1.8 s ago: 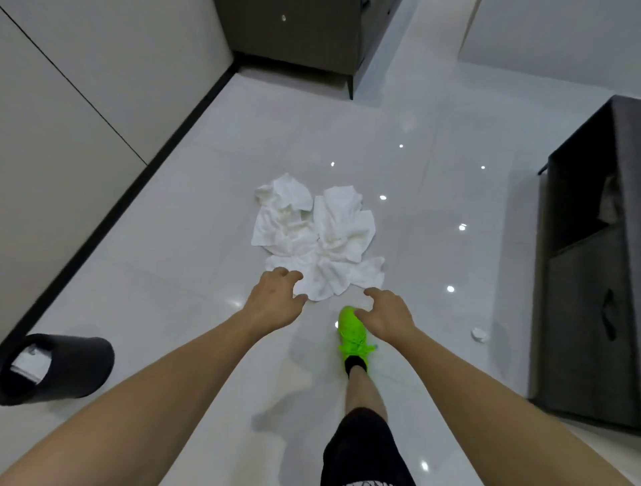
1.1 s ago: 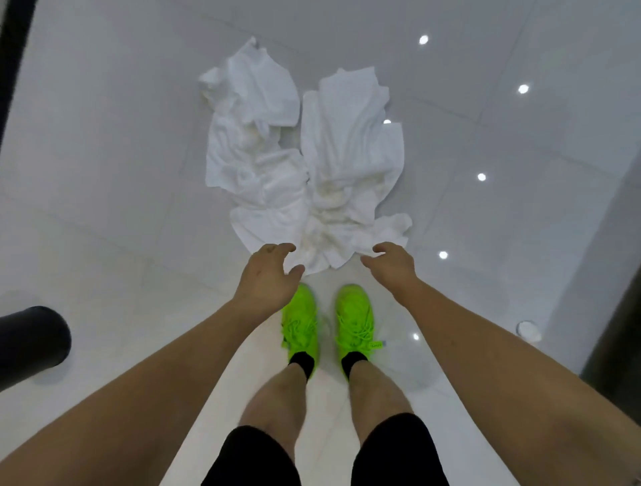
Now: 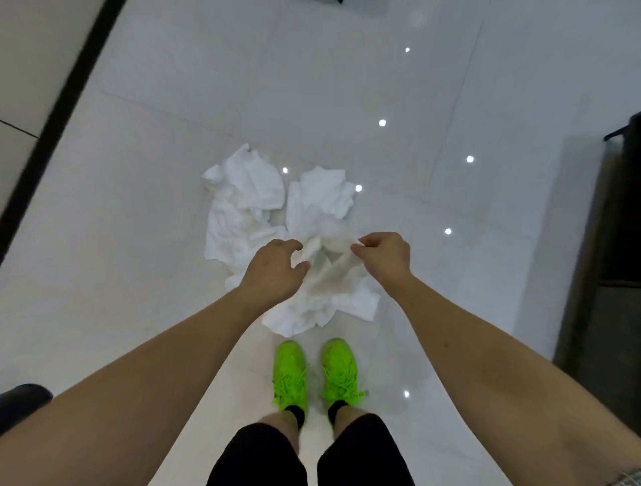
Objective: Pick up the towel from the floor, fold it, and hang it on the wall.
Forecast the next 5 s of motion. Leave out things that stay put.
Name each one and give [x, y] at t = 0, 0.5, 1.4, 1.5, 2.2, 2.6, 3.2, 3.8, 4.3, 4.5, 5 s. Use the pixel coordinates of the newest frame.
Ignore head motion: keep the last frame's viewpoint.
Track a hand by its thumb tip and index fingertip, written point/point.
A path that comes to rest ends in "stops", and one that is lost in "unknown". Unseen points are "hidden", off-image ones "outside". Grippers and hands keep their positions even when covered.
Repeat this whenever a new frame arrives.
white towel: [329, 256] [640, 81] hidden hidden hidden hidden hidden hidden hidden hidden hidden

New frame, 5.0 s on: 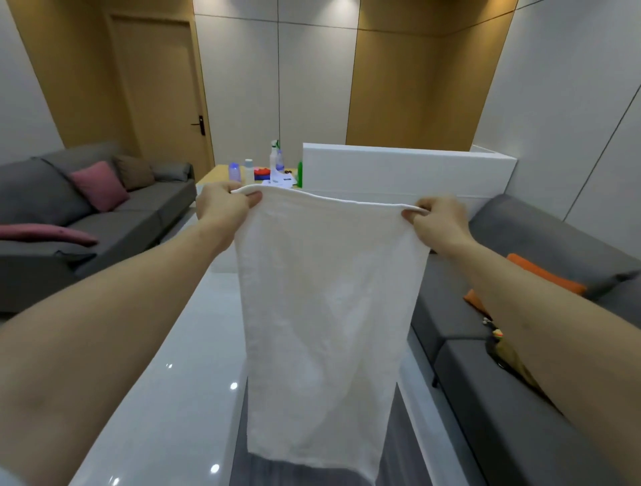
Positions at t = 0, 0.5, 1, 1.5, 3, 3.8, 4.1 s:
white towel: [322, 326] [333, 312] outside outside outside outside [308, 414]
left hand: [261, 187]/[254, 185] [249, 261]/[250, 256] outside outside outside [246, 469]/[240, 478] [253, 392]/[248, 396]
right hand: [405, 209]/[409, 224] [422, 272]/[416, 276] outside outside outside/[356, 485] [356, 452]/[360, 450] [370, 384]/[376, 387]

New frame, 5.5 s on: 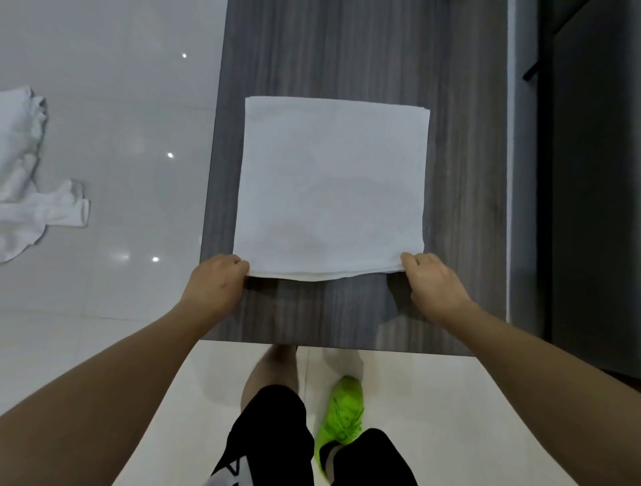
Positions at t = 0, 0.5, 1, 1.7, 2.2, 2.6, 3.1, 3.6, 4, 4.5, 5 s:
white towel: [333, 188] [326, 217] [321, 216] [324, 211] [620, 91] hidden hidden hidden hidden hidden hidden
left hand: [227, 281]/[231, 285] [240, 311]/[239, 304] [285, 162]/[280, 145] [287, 141]/[285, 141] outside unknown
right hand: [428, 284]/[413, 266] [422, 298]/[417, 298] [333, 160]/[340, 145] [331, 134]/[331, 130] outside unknown

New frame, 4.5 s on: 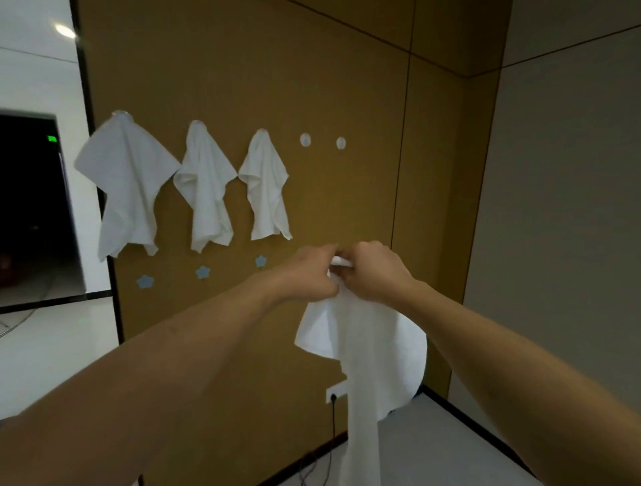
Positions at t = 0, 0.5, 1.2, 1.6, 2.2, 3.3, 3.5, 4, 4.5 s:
white towel: [369, 351] [333, 244] [315, 195] [302, 194] [311, 202] [331, 205] hidden hidden hidden
left hand: [336, 284]/[343, 261] [316, 190]/[319, 196] [308, 141]/[306, 140] [302, 138]/[301, 135] [311, 158]/[302, 155] [467, 282]/[465, 266] [639, 392]/[638, 365] unknown
right hand: [335, 265]/[337, 267] [322, 190]/[335, 200] [322, 143]/[321, 141] [312, 139]/[306, 138] [312, 161]/[308, 166] [482, 303]/[495, 286] outside unknown

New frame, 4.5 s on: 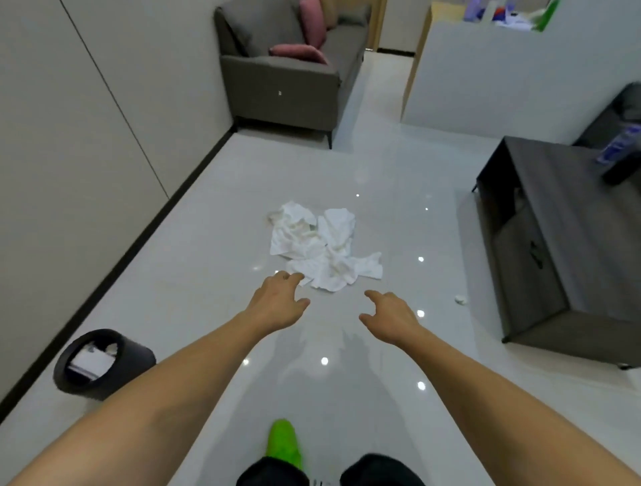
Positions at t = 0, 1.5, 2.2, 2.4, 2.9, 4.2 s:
white towel: [346, 271] [346, 271] [344, 228] [377, 192] [527, 102] outside
left hand: [308, 297]/[300, 271] [301, 262]/[297, 261] [331, 203]/[330, 202] [384, 151]/[383, 147] [566, 16]/[573, 19] outside
right hand: [361, 314]/[368, 290] [318, 273]/[318, 282] [349, 207]/[350, 208] [395, 154]/[392, 156] [620, 30]/[614, 29] outside

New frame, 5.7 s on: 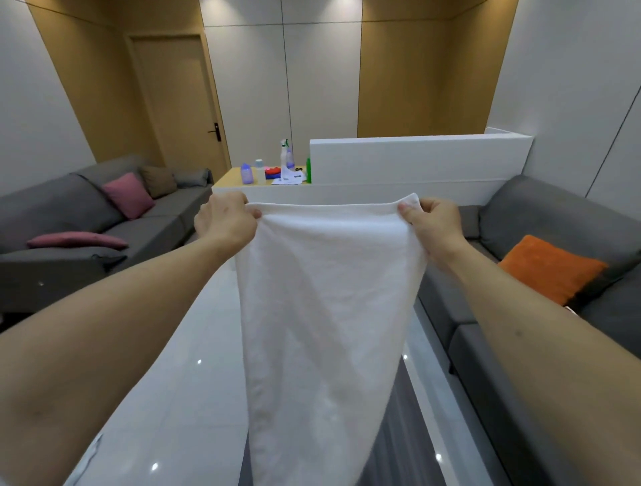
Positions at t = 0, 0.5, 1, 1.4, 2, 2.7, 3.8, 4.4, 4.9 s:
white towel: [322, 331] [293, 282] [304, 274] [348, 451] outside outside outside outside outside
left hand: [256, 203]/[245, 209] [248, 188]/[242, 194] [240, 223]/[237, 231] [273, 473]/[273, 482] outside [283, 462]/[273, 451] outside outside outside
right hand: [399, 204]/[399, 217] [365, 188]/[370, 202] [387, 226]/[386, 232] [438, 445]/[437, 456] outside [373, 458]/[382, 458] outside outside outside

